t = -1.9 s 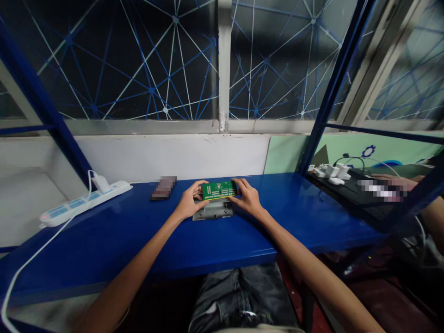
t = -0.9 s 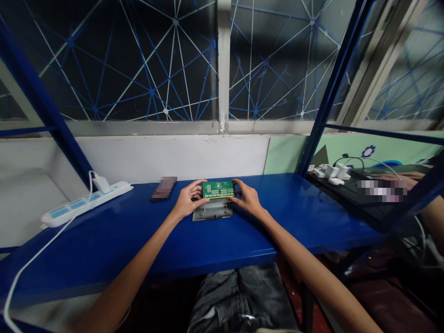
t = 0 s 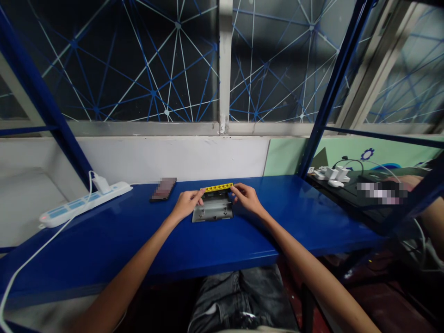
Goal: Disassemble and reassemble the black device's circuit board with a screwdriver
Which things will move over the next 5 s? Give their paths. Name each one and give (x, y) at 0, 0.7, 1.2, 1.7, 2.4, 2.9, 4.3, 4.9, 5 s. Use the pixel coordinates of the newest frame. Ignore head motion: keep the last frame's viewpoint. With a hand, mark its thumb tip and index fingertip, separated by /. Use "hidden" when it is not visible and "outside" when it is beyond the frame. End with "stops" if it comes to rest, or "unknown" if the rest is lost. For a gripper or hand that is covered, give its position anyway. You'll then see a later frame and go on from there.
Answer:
green circuit board with yellow ports: (218, 191) (212, 191) (216, 190) (218, 187) (216, 189) (217, 189) (216, 188) (213, 203) (213, 204)
left hand: (205, 190)/(203, 204) (200, 186)/(196, 206) (206, 185)/(199, 200) (209, 184)/(204, 194) (206, 187)/(201, 199) (206, 188)/(200, 199) (205, 185)/(203, 192) (200, 208)/(207, 196) (199, 213)/(206, 199)

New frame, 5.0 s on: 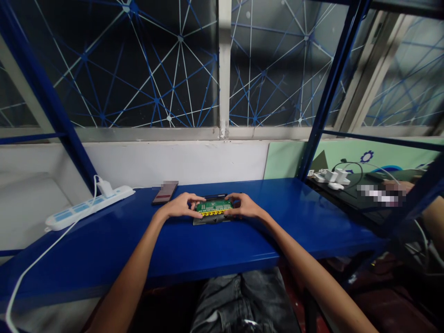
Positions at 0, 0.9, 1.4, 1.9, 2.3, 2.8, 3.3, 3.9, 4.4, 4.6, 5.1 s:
green circuit board with yellow ports: (214, 207) (215, 216) stops
black and yellow screwdriver: hidden hidden (247, 202) (249, 197) (248, 188) (250, 186) (249, 186) (227, 180) stops
left hand: (200, 216)/(207, 202) (203, 226)/(208, 208) (218, 225)/(220, 208) (220, 224)/(221, 209) (220, 225)/(221, 209) (220, 224)/(221, 209) (221, 221)/(221, 208) (219, 205)/(219, 206) stops
right hand: (226, 213)/(225, 201) (227, 226)/(226, 206) (242, 196)/(247, 192) (245, 191)/(247, 192) (247, 182)/(248, 183) (250, 180)/(250, 179) (249, 180)/(249, 179) (228, 174)/(230, 174) (231, 175)/(232, 173) stops

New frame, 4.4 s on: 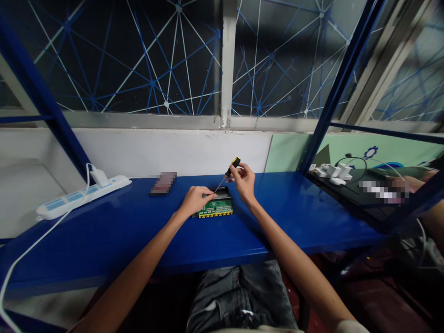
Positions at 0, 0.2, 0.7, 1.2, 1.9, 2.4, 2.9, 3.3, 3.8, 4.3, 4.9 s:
black and yellow screwdriver: (228, 172) (229, 173) (228, 173) (224, 177) (217, 185) (214, 185) (215, 185) (215, 184) (215, 185) (216, 184) (219, 185)
left hand: (217, 195)/(217, 197) (216, 196)/(217, 198) (218, 197)/(216, 199) (218, 199)/(219, 200) (217, 205)/(218, 207) (218, 205)/(215, 208) (217, 205)/(217, 205) stops
right hand: (232, 167)/(233, 165) (232, 167)/(233, 165) (230, 170)/(232, 166) (224, 177)/(225, 169) (216, 185)/(216, 177) (215, 189)/(214, 176) stops

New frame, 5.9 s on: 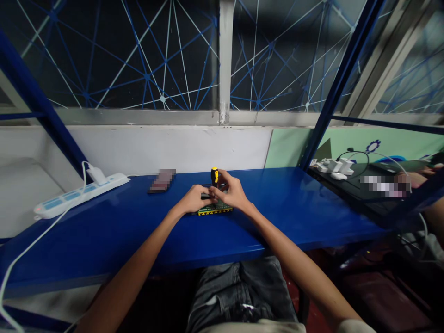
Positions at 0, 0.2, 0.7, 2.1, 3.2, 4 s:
black and yellow screwdriver: (214, 181) (215, 181) (216, 181) (216, 182) (228, 173) (246, 171)
left hand: (217, 201)/(216, 201) (217, 201)/(217, 201) (216, 201)/(217, 200) (217, 202)/(218, 201) (216, 216)/(218, 197) (217, 215)/(219, 198)
right hand: (213, 189)/(212, 172) (215, 188)/(212, 173) (213, 188)/(212, 176) (209, 191)/(217, 187) (223, 172)/(227, 175) (241, 168)/(245, 173)

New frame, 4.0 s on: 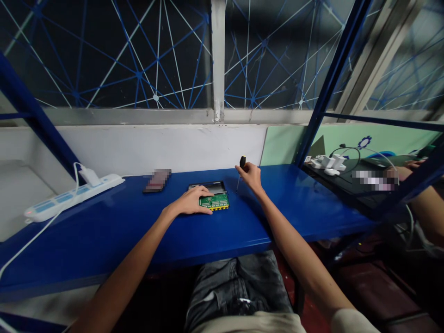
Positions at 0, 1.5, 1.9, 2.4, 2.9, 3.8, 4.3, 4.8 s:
black and yellow screwdriver: (241, 169) (225, 171) (229, 170) (226, 172) stops
left hand: (213, 213)/(215, 196) (220, 199)/(219, 201) (222, 211)/(222, 195) stops
right hand: (236, 166)/(241, 171) (220, 170)/(224, 172) (224, 168)/(228, 171) (221, 171)/(226, 174) (218, 174)/(223, 175) (221, 177)/(221, 157) stops

